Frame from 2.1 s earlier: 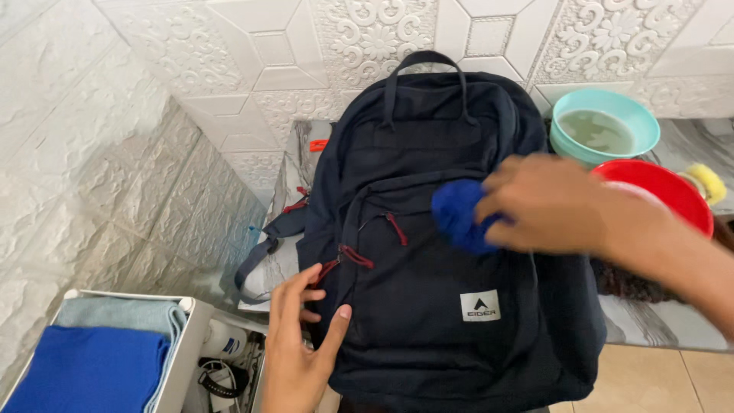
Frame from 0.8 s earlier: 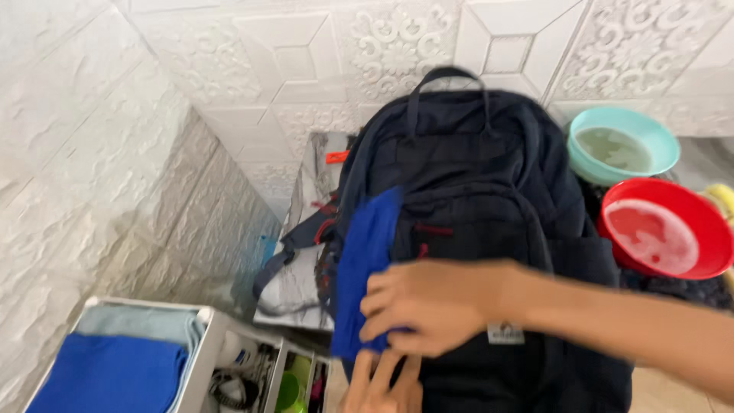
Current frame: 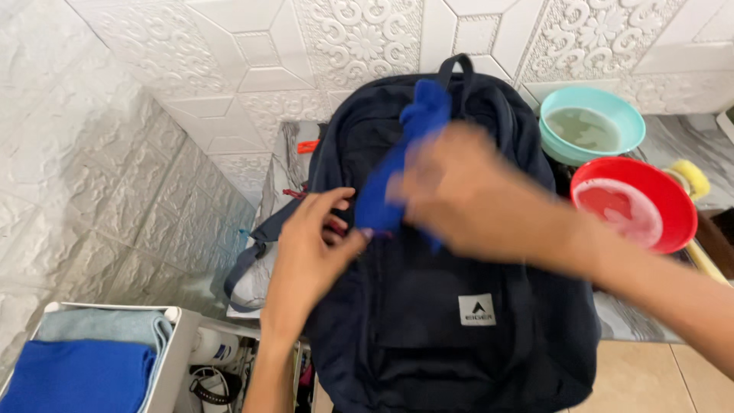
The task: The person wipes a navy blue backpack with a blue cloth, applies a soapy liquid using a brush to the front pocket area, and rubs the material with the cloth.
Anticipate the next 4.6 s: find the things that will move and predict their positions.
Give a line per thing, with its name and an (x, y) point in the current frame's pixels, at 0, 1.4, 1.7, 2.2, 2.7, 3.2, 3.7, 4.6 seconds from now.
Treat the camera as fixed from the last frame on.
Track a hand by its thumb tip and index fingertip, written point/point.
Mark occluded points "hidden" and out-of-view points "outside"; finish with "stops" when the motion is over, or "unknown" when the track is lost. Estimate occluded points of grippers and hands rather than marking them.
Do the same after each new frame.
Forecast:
navy blue backpack: (450, 243) (438, 235) (440, 249) (441, 249) (426, 240) (431, 240) (434, 252) (438, 251)
crumpled blue cloth: (404, 161) (451, 355) (478, 261) (443, 260) stops
thin black toothbrush: hidden (660, 280) (665, 280) (672, 281) (677, 281) (676, 209) (580, 246) (358, 332)
left hand: (359, 238)/(356, 201) (345, 236)/(347, 219) (352, 325)/(322, 353) (351, 352)/(338, 328) (341, 345)/(294, 335) (343, 345)/(307, 330) (347, 340)/(312, 337) (340, 339)/(289, 354)
right hand: (414, 224)/(405, 212) outside (490, 242)/(469, 219) (562, 239)/(552, 207) (703, 285)/(708, 276) (713, 245)/(692, 229) unknown

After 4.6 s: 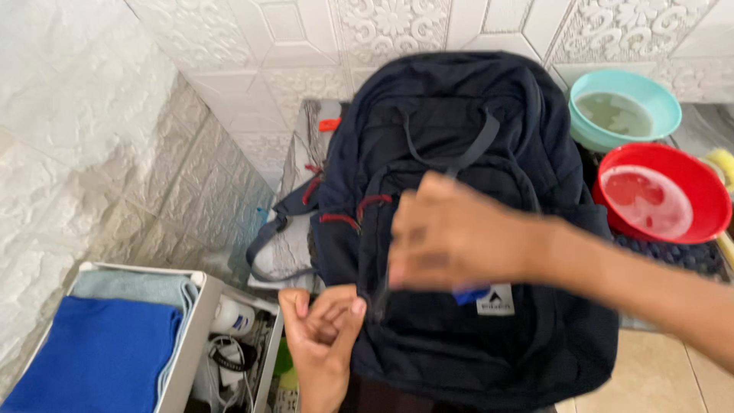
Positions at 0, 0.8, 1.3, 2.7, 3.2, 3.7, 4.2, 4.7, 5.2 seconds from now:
navy blue backpack: (461, 229) (456, 223) (454, 222) (451, 225) (452, 225) (471, 213) (471, 222) (446, 232) (443, 228)
crumpled blue cloth: (468, 294) (468, 294) (468, 294) (468, 294) (468, 294) (468, 294) (458, 236) (369, 304) (358, 329)
thin black toothbrush: (382, 298) (375, 311) (372, 298) (370, 299) (542, 202) (713, 283) (710, 274) stops
left hand: (359, 309)/(310, 321) (355, 307)/(303, 321) (355, 306)/(303, 320) (350, 307)/(299, 319) (351, 310)/(297, 318) (342, 293)/(292, 303) (348, 309)/(299, 307) (345, 317)/(293, 321) (340, 323)/(290, 326)
right hand: (393, 286)/(410, 275) (383, 300)/(401, 284) (378, 303)/(395, 288) (374, 303)/(392, 288) (562, 223)/(551, 210) outside/(725, 293) (478, 279)/(459, 214) (392, 342)/(384, 324) (407, 359)/(396, 354)

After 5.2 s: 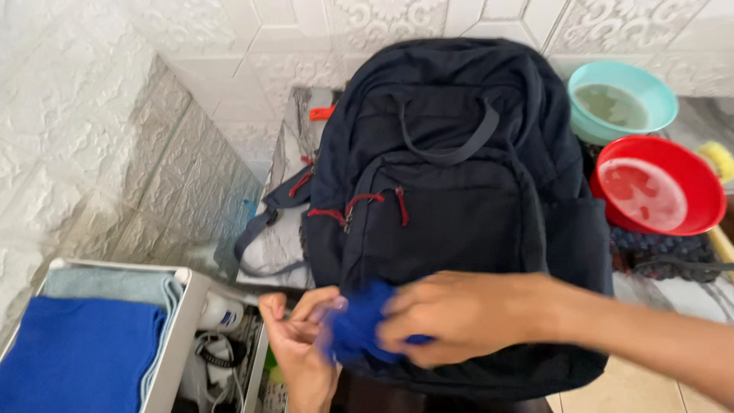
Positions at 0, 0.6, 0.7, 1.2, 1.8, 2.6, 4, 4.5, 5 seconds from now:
navy blue backpack: (453, 218) (466, 214) (467, 215) (474, 212) (476, 216) (479, 219) (475, 210) (463, 204) (475, 204)
crumpled blue cloth: (361, 324) (422, 279) (454, 296) (415, 290) (362, 151) (502, 305) (460, 290) outside outside
left hand: (339, 317)/(286, 321) (342, 307)/(290, 320) (342, 304)/(292, 319) (344, 309)/(293, 324) (328, 312)/(311, 318) (294, 299)/(288, 296) (439, 135)/(437, 134) (408, 79)/(397, 33) (434, 63)/outside
right hand: (412, 354)/(401, 348) (458, 362)/(452, 348) (509, 333)/(512, 325) (460, 366)/(434, 362) (417, 192)/(399, 192) (521, 271)/(492, 263) (506, 371)/(495, 369) outside outside

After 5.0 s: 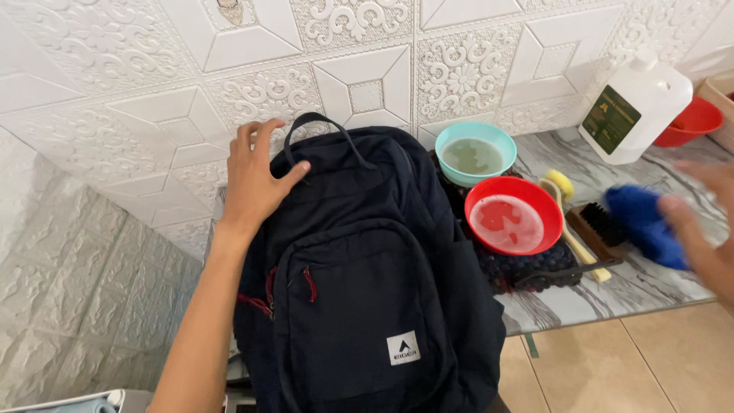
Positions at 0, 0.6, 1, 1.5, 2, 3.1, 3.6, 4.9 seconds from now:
navy blue backpack: (365, 273) (366, 292) (349, 298) (346, 293) (354, 279) (353, 270) (364, 236) (350, 257)
wooden brush with black bristles: (599, 229) (599, 229) (599, 229) (599, 229) (599, 229) (611, 213) (532, 201) (355, 333)
left hand: (307, 171)/(284, 131) (331, 334)/(335, 291) outside (289, 347)/(293, 364) (345, 322)/(333, 334) (411, 341)/(395, 336) (422, 276)/(408, 288) (410, 275)/(395, 287)
right hand: (671, 204)/(682, 172) outside/(458, 384) (452, 367)/(460, 362) (452, 309)/(467, 337) (444, 292)/(454, 314) (601, 232)/(634, 215) (530, 228)/(532, 178) (346, 363)/(361, 338)

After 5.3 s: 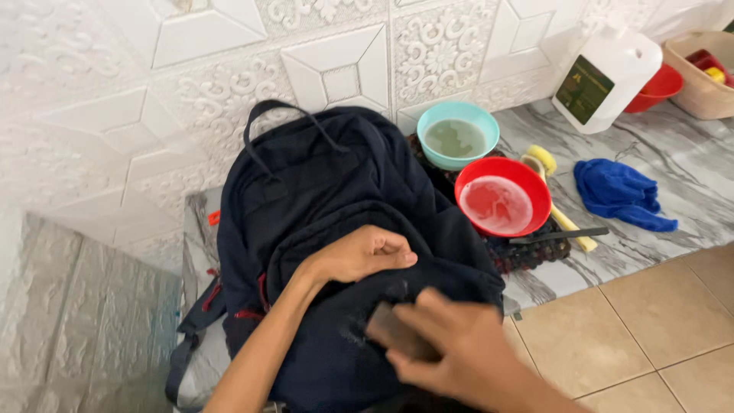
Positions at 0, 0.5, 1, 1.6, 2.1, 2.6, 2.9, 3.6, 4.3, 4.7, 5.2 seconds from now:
navy blue backpack: (350, 258) (354, 239) (354, 236) (352, 254) stops
wooden brush with black bristles: (399, 333) (460, 118) (500, 157) (422, 287) (358, 292) (317, 318) (393, 286) (328, 353) (497, 181) (367, 360) (297, 345)
left hand: (416, 265)/(405, 281) (417, 264)/(414, 276) (417, 260)/(410, 275) (413, 261)/(410, 276) (269, 347)/(285, 341) (271, 341)/(285, 343) (272, 335)/(283, 352) (270, 337)/(280, 336) (279, 317)/(276, 340) (279, 310)/(275, 337) (280, 317)/(284, 328)
right hand: (392, 363)/(397, 318) (454, 133)/(467, 122) (493, 174)/(498, 153) (415, 310)/(421, 276) (353, 319)/(367, 290) (314, 347)/(327, 323) (387, 306)/(401, 283) (337, 393)/(343, 355) (496, 199)/(494, 179) (378, 391)/(398, 371) (299, 368)/(310, 350)

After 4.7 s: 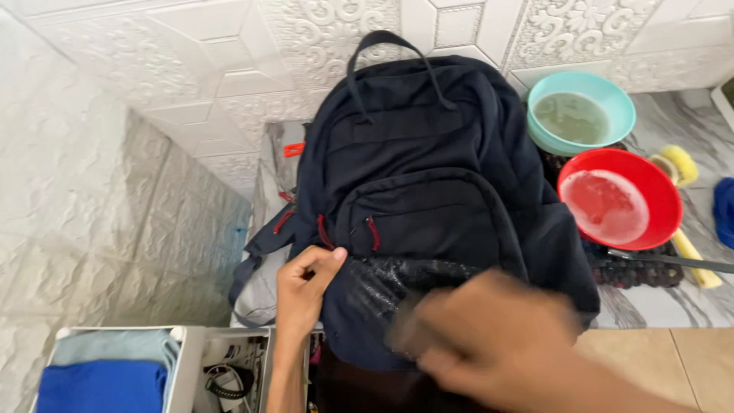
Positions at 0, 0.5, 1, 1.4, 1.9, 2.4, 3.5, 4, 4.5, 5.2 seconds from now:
navy blue backpack: (434, 216) (431, 219) (430, 222) (432, 224) (431, 220) (432, 225) (430, 220) (437, 220) (451, 216) (440, 215)
wooden brush with black bristles: (419, 330) (355, 299) (374, 256) (364, 239) (344, 286) (332, 352) (582, 293) (553, 256) (617, 174) (581, 279)
left hand: (342, 257)/(334, 282) (342, 265)/(342, 276) (318, 264)/(322, 258) (312, 267)/(315, 260) (319, 281)/(295, 271) (319, 279)/(294, 275) (505, 259)/(486, 270) (497, 252)/(492, 258) (571, 291)/(555, 288) (541, 253)/(519, 258)
right hand: (426, 364)/(450, 351) (357, 322)/(370, 308) (367, 282)/(385, 248) (357, 265)/(388, 250) (334, 317)/(359, 287) (330, 373)/(338, 344) (553, 298)/(604, 287) (533, 275)/(566, 245) (598, 196)/(614, 179) (556, 284)/(592, 261)

